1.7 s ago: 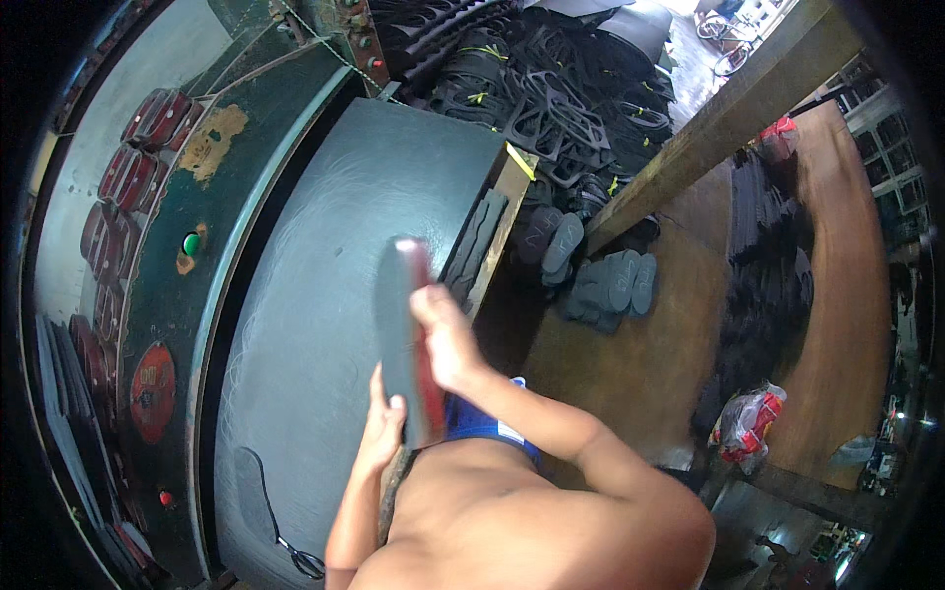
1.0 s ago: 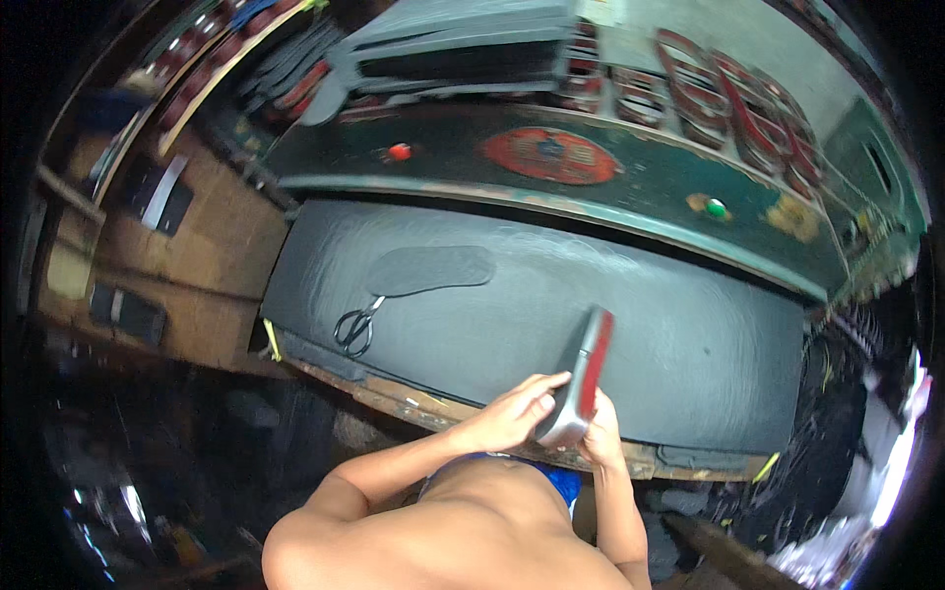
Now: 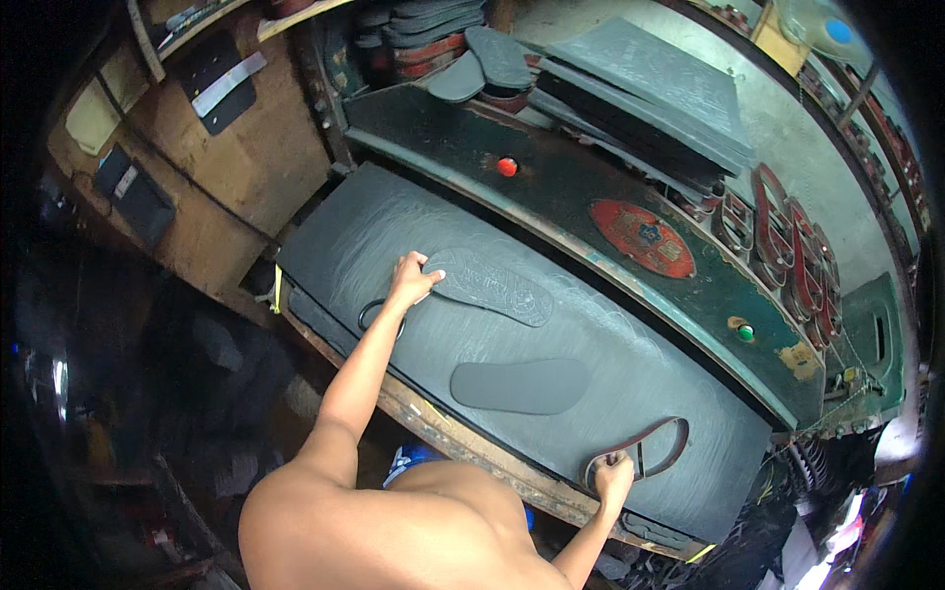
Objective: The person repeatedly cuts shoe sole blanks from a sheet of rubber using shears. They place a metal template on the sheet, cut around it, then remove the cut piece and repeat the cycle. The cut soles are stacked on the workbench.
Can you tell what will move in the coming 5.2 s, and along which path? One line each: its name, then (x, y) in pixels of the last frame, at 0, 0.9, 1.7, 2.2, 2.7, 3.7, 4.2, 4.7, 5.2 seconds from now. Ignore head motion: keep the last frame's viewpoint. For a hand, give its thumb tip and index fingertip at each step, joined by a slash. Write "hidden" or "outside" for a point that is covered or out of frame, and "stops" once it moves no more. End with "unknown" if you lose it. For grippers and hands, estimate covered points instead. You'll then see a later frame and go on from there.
gray rubber sole blank: (489, 286) (532, 367) (470, 155) (497, 43) (503, 42) hidden hidden hidden hidden
stack of gray rubber soles: (483, 65) (483, 65) (483, 65) (483, 65) (483, 65) (512, 52) (485, 57) (409, 103) (514, 382)
left hand: (443, 270)/(427, 259) (484, 392)/(506, 332) (430, 270)/(411, 199) (509, 39)/(468, 40) (509, 57)/(494, 60) (530, 68)/(513, 73) (466, 63)/(445, 76) (375, 140)/(364, 130) (456, 395)/(470, 354)
right hand: (603, 459)/(609, 461) (590, 457)/(596, 457) (590, 457)/(598, 457) (594, 457)/(600, 456) (595, 456)/(600, 457) (599, 457)/(602, 460) (595, 459)/(599, 460) (594, 462)/(609, 457) (541, 418)/(589, 364)

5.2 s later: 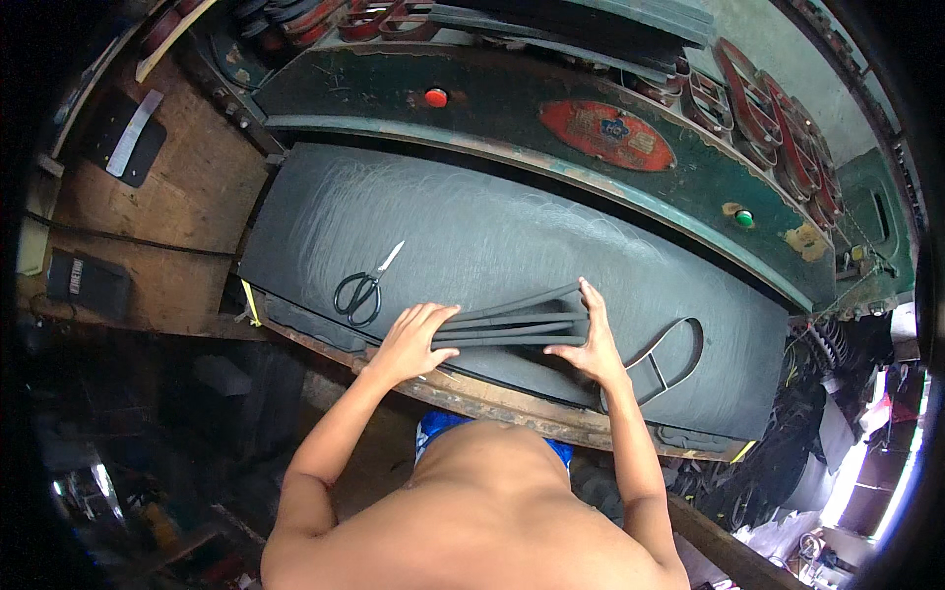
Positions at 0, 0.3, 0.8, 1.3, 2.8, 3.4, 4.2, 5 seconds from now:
sole-shaped metal cutting die: (659, 363) (659, 363) (659, 363) (659, 363) (656, 366) (644, 367) (589, 306) (583, 305)
stack of gray rubber soles: (509, 322) (497, 322) (498, 327) outside (383, 19) stops
gray rubber sheet: (635, 9) (635, 9) (635, 9) (635, 9) (543, 195) (540, 327) (550, 292) (550, 293)
left hand: (454, 352)/(455, 306) (449, 352)/(427, 304) (454, 352)/(439, 309) (317, 58)/(317, 57) (391, 316)/(385, 281) (449, 373)/(450, 379) (499, 342)/(498, 315) (526, 373)/(551, 322)
right hand: (549, 352)/(584, 283) (542, 343)/(575, 281) (540, 344)/(562, 295) (626, 357)/(642, 340) (621, 391)/(659, 366) (616, 403)/(651, 361) (587, 352)/(614, 296) (583, 382)/(601, 318)

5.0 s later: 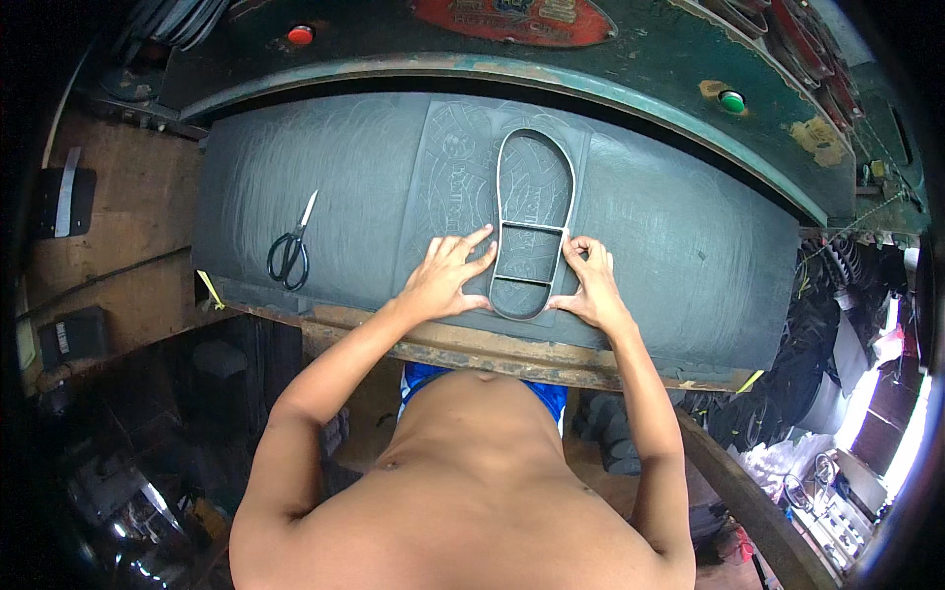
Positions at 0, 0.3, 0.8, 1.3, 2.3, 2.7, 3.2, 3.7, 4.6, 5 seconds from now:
sole-shaped metal cutting die: (530, 224) (531, 225) (527, 223) (523, 222) (548, 244) stops
gray rubber sheet: (492, 214) (490, 214) (492, 212) (487, 222) (499, 250) stops
left hand: (480, 308)/(498, 248) (482, 309)/(497, 247) (476, 307)/(492, 247) (471, 302)/(491, 245) (205, 136)/(173, 132) (209, 179)/(182, 169) (204, 186)/(194, 182) (210, 187)/(188, 186) (409, 317)/(415, 311) (442, 333)/(454, 331)
right hand: (549, 312)/(561, 235) (550, 311)/(564, 232) (546, 311)/(560, 231) (543, 309)/(557, 231) (703, 150)/(751, 136) (676, 184)/(720, 164) (677, 188)/(722, 170) (676, 189)/(720, 170) (836, 502)/(869, 428) (532, 443)/(537, 446)

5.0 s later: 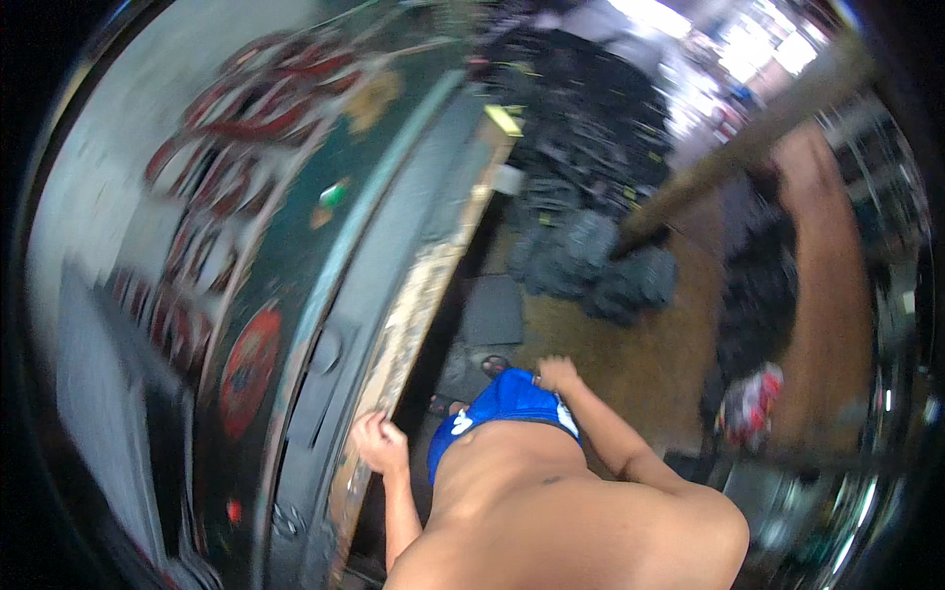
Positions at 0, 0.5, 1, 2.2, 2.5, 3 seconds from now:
left hand: (380, 422)/(380, 413) (386, 365)/(394, 356) (463, 393)/(459, 395) (614, 384)/(607, 383) (462, 427)/(466, 421) (277, 451)/(272, 443)
right hand: (528, 370)/(537, 364) (547, 435)/(544, 439) (575, 465)/(569, 467) (611, 474)/(606, 474) (644, 428)/(643, 431) (469, 307)/(464, 288)

